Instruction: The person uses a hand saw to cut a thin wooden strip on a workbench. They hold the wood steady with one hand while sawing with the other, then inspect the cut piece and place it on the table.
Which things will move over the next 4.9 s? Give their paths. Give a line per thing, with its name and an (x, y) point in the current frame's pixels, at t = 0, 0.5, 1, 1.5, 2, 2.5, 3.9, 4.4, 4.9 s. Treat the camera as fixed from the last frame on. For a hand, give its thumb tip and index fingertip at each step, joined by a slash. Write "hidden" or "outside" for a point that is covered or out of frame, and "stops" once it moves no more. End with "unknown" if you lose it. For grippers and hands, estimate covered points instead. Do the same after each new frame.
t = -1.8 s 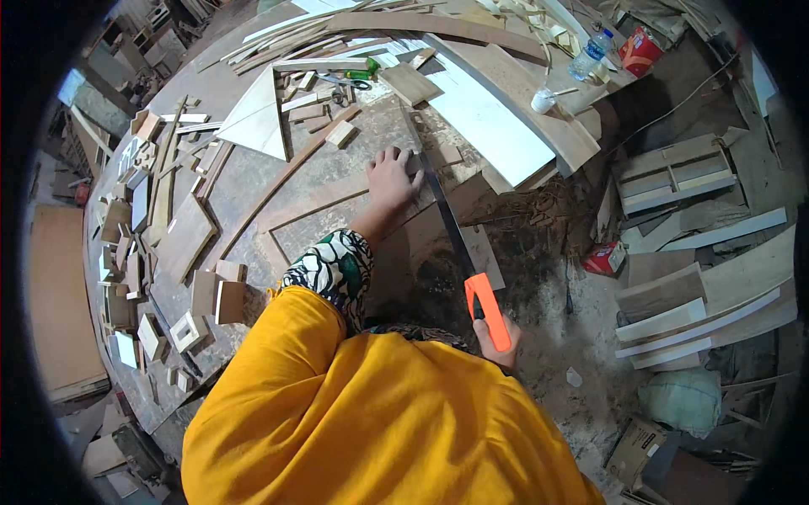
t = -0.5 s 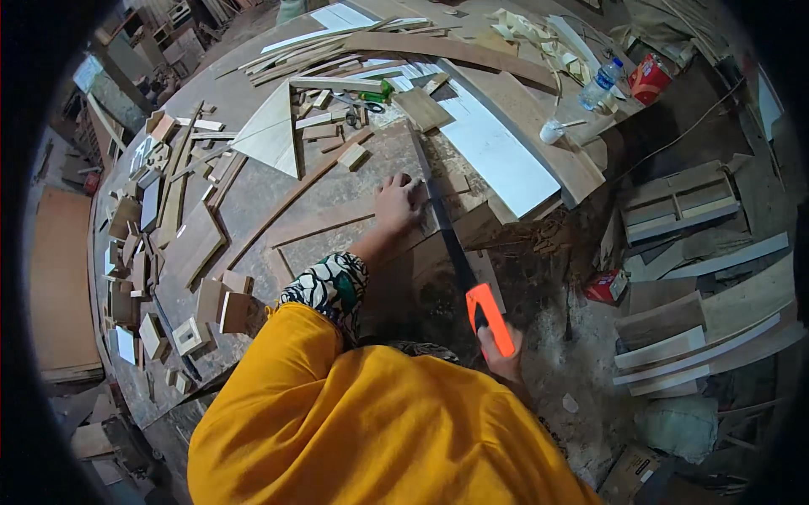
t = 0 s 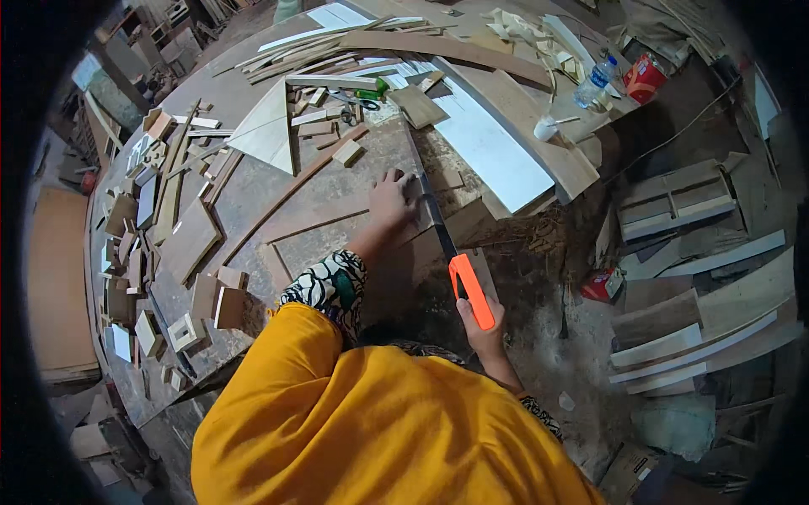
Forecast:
hand saw with orange handle: (444, 235) (455, 267) (451, 240) (439, 202) (438, 234) (442, 230) (442, 223) (440, 223) (443, 229)
thin flat wooden strip: (363, 203) (365, 208) (368, 207) (364, 206) (367, 227) stops
left hand: (414, 200)/(412, 177) (413, 203)/(412, 181) (414, 202)/(412, 182) (418, 201)/(409, 177) (412, 225)/(408, 192) (412, 221)/(407, 191) stops
right hand: (460, 300)/(468, 309) (474, 337)/(483, 344) (471, 307)/(478, 316) (460, 263)/(466, 274) (449, 298)/(460, 305) (459, 291)/(465, 295) (464, 285)/(464, 295) (462, 287)/(464, 294) (460, 295)/(466, 303)

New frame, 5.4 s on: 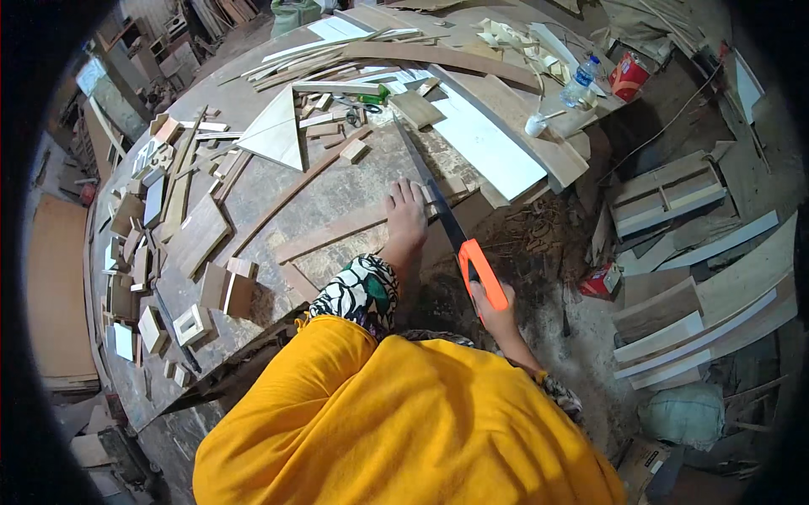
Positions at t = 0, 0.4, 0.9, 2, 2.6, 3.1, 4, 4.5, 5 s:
hand saw with orange handle: (450, 221) (458, 246) (458, 244) (459, 246) (469, 265) (477, 254) (473, 264) stops
right hand: (472, 289)/(478, 298) (479, 315)/(486, 322) (476, 308)/(482, 318) (479, 312)/(484, 320) (494, 337)/(503, 348) (511, 337)/(514, 350) (505, 339)/(510, 347) (499, 339)/(509, 350) (498, 343)/(500, 344)

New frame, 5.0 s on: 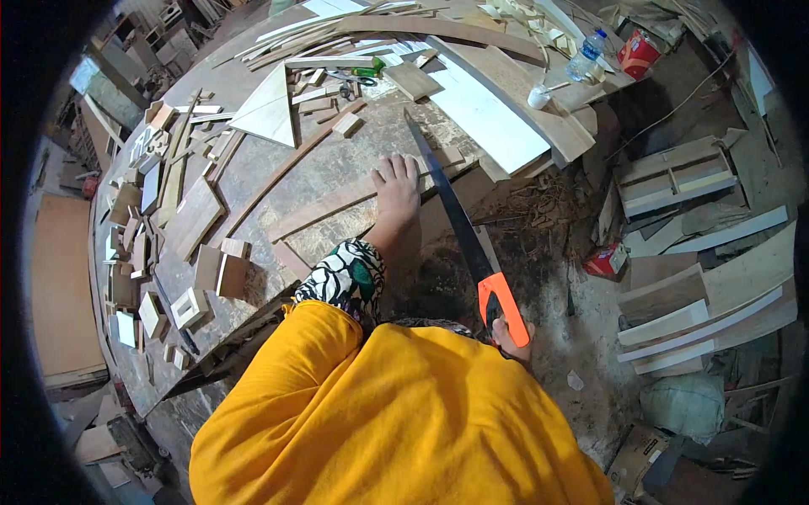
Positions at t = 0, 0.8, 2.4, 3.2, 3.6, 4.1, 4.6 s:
hand saw with orange handle: (469, 239) (463, 236) (452, 218) (463, 245) (470, 253) (463, 228) (468, 222)
right hand: (496, 322)/(499, 323) (488, 316)/(498, 326) (472, 290)/(477, 297) (483, 318)/(492, 323) (491, 326)/(500, 331) (486, 299)/(495, 307) (495, 285)/(501, 292)

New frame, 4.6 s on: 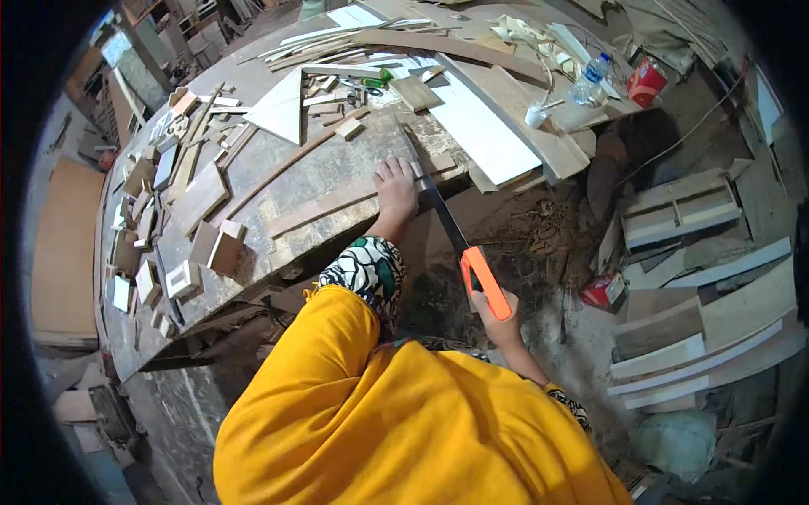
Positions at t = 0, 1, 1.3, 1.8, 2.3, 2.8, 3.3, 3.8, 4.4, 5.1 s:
hand saw with orange handle: (451, 227) (451, 229) (450, 216) (449, 231) (460, 242) (447, 208) (435, 182) (438, 195) (440, 188) (465, 248)
right hand: (472, 292)/(478, 300) (475, 292)/(483, 301) (475, 281)/(483, 295) (467, 304)/(479, 316) (481, 314)/(487, 323) (472, 277)/(479, 287) (463, 247)/(469, 257) (452, 252)/(463, 264) (459, 251)/(467, 260) (493, 314)/(498, 315)

